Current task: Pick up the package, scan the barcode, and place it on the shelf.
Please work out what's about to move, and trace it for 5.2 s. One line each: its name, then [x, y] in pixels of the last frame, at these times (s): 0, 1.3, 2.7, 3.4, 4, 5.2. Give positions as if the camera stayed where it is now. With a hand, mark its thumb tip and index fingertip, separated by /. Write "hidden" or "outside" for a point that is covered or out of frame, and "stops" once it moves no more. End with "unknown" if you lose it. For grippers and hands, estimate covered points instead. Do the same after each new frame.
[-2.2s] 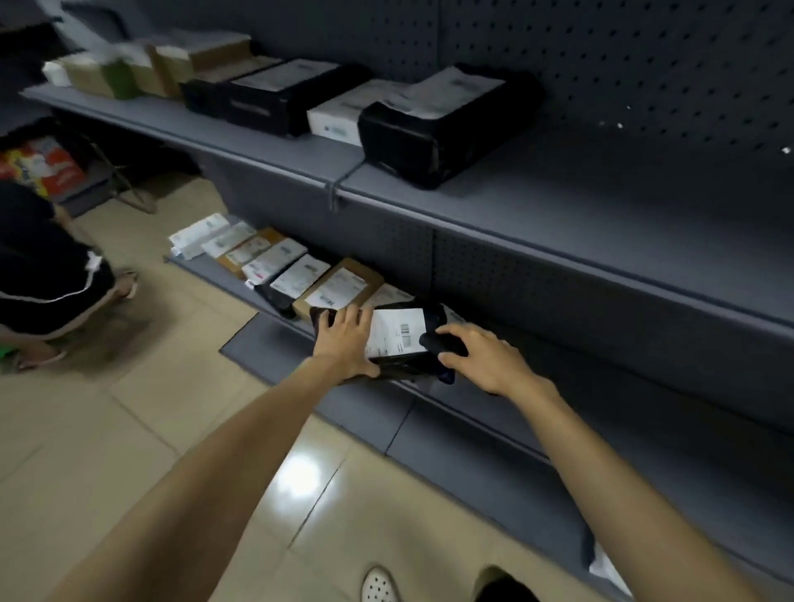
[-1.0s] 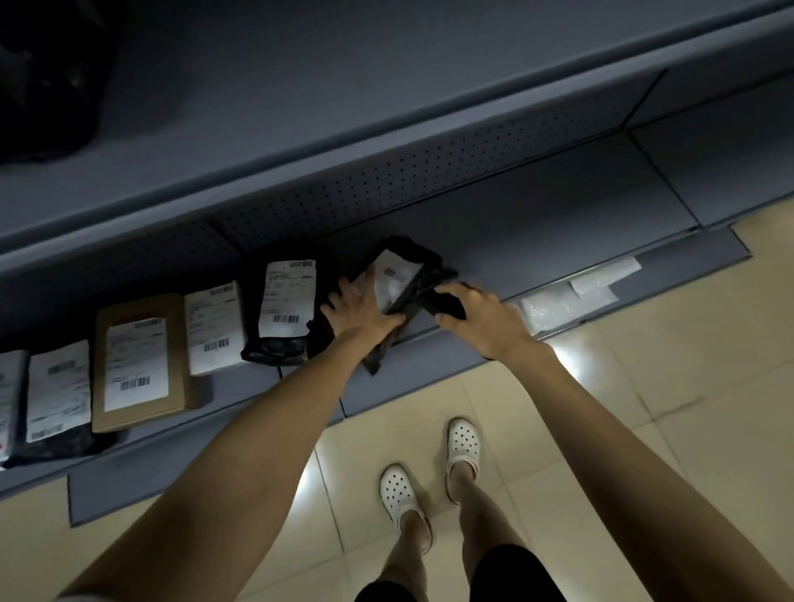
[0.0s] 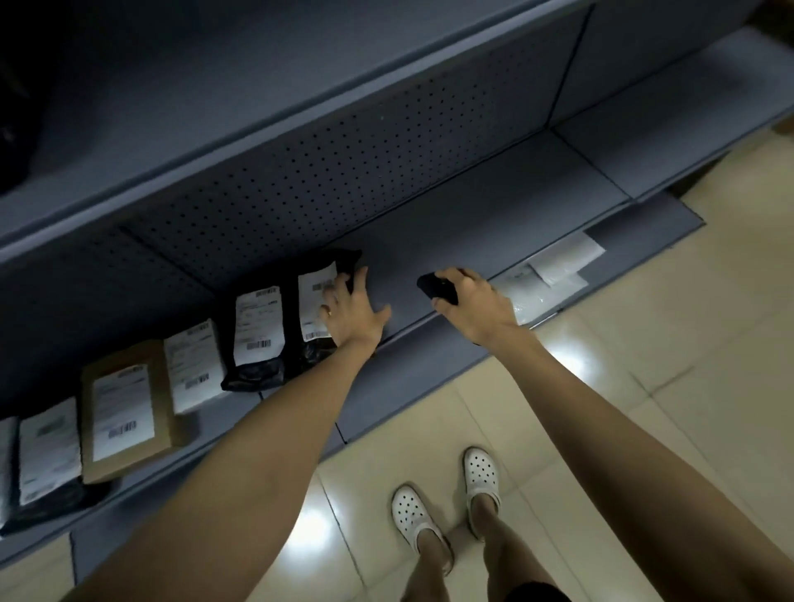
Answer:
black handheld barcode scanner: [438, 288] outside outside outside outside outside
left hand: [387, 307]/[360, 269] outside outside outside outside outside
right hand: [435, 299]/[438, 272] outside outside outside outside outside

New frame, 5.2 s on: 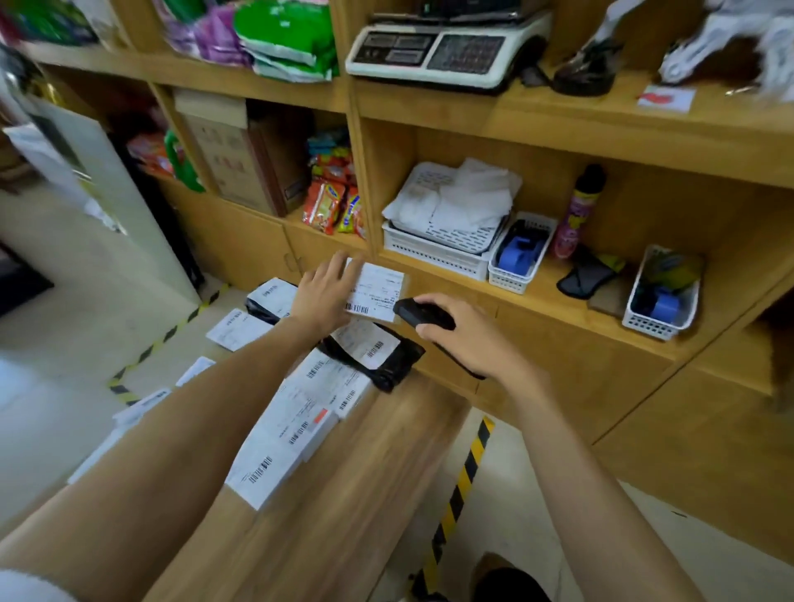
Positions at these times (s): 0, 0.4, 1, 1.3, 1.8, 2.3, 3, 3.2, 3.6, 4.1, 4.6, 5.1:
black handheld barcode scanner: [426, 317] [410, 315] [445, 325] [459, 338] [405, 378] outside hidden hidden hidden hidden hidden hidden
small brown cardboard box: [370, 292] [351, 297] [369, 305] [379, 321] [327, 438] outside hidden hidden hidden hidden hidden hidden
left hand: [346, 320]/[358, 259] [341, 322]/[341, 263] [369, 330]/[356, 270] [379, 346]/[361, 287] [332, 480]/[285, 425] outside unknown
right hand: [418, 325]/[414, 295] [409, 322]/[398, 296] [449, 331]/[427, 311] [466, 340]/[439, 325] [405, 391]/[385, 374] outside unknown

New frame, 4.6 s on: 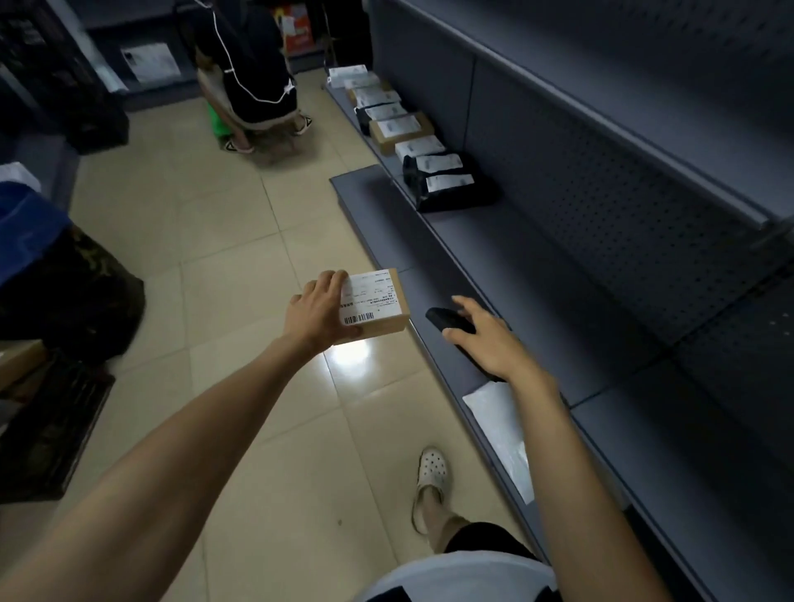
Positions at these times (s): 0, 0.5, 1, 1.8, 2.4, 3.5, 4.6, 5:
black handheld barcode scanner: [452, 323] [459, 205] [474, 204] [477, 210] [535, 363] outside hidden hidden
small brown cardboard box: [371, 302] [413, 189] [454, 167] [464, 161] [445, 171] hidden hidden hidden
left hand: [365, 332]/[344, 277] [407, 215]/[396, 179] [451, 209]/[461, 181] [470, 207]/[483, 183] [499, 315]/[533, 299] outside unknown
right hand: [443, 330]/[453, 294] [453, 206]/[461, 206] [469, 203]/[482, 208] [471, 208]/[484, 214] [521, 358]/[545, 374] outside unknown

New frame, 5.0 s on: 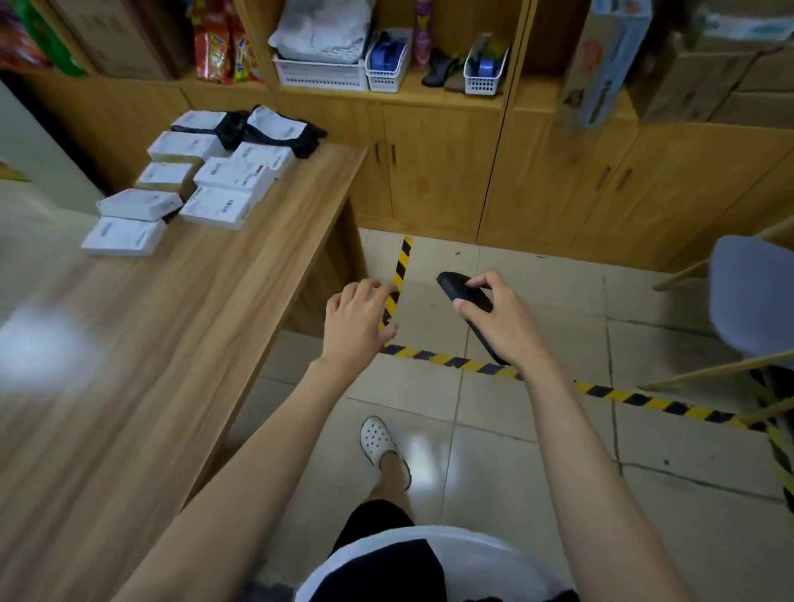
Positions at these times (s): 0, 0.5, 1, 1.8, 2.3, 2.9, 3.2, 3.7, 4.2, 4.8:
black handheld barcode scanner: [465, 294] [360, 174] [295, 118] [243, 138] [215, 145] [214, 55] [210, 9] outside [238, 17] [258, 74]
flat white labeled box: [217, 207] [217, 207] [217, 207] [226, 211] [224, 221] [175, 115] [160, 55] [161, 34] [176, 43] [225, 124]
left hand: [394, 322]/[391, 286] [305, 200]/[300, 174] [259, 187]/[244, 167] [200, 215]/[202, 177] [199, 233]/[187, 199] [166, 138]/[127, 83] [146, 84]/[108, 20] [148, 63]/outside [162, 68]/[128, 7] [250, 144]/[195, 131]
right hand: [455, 298]/[466, 286] [353, 174]/[361, 170] [291, 119]/[295, 117] [239, 141]/[243, 138] [211, 147]/[214, 145] [217, 59]/[202, 53] [216, 16]/[205, 2] [223, 4]/outside [243, 24]/[233, 8] [259, 77]/[255, 69]

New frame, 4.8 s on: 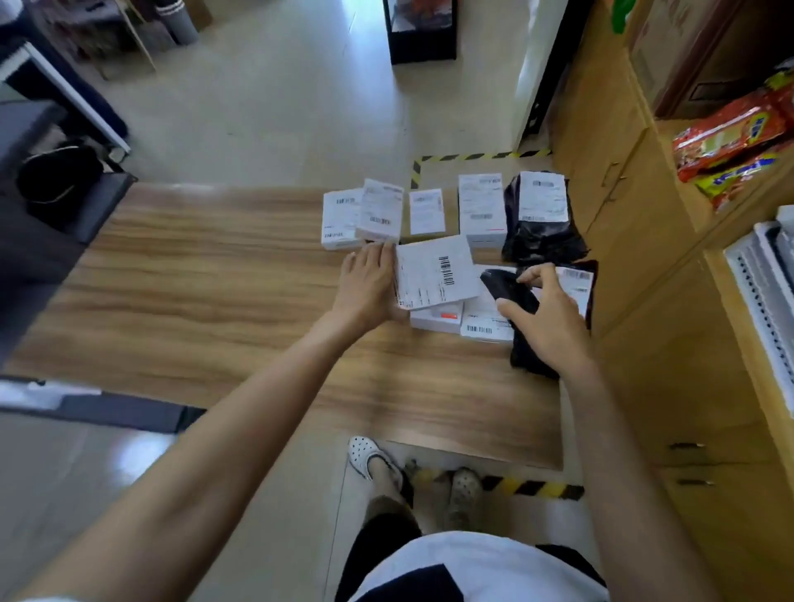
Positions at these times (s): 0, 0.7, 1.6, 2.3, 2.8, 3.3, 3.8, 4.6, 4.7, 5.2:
black handheld barcode scanner: [510, 292] [79, 458] outside outside outside outside outside outside outside outside
flat white labeled box: [435, 272] [19, 500] outside outside outside outside outside outside outside outside
left hand: [409, 318]/[388, 252] [75, 534]/[8, 512] outside outside outside outside outside outside outside outside
right hand: [501, 297]/[521, 282] [75, 476]/[84, 444] outside outside outside outside outside outside outside outside

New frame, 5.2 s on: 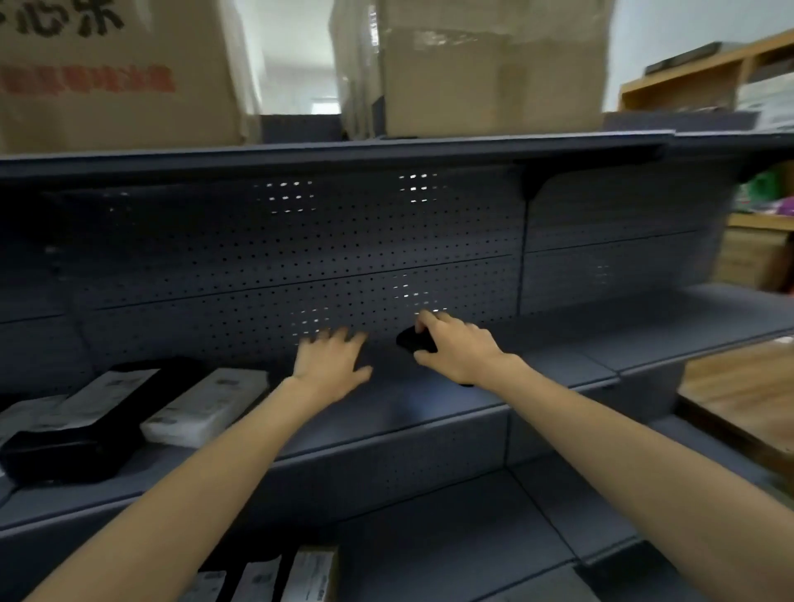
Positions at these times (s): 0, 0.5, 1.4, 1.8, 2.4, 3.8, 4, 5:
black handheld barcode scanner: [417, 340] outside outside outside outside outside outside outside
left hand: [372, 366]/[362, 331] outside outside outside outside outside outside [772, 347]/[763, 333]
right hand: [416, 352]/[422, 328] outside outside outside outside outside outside outside

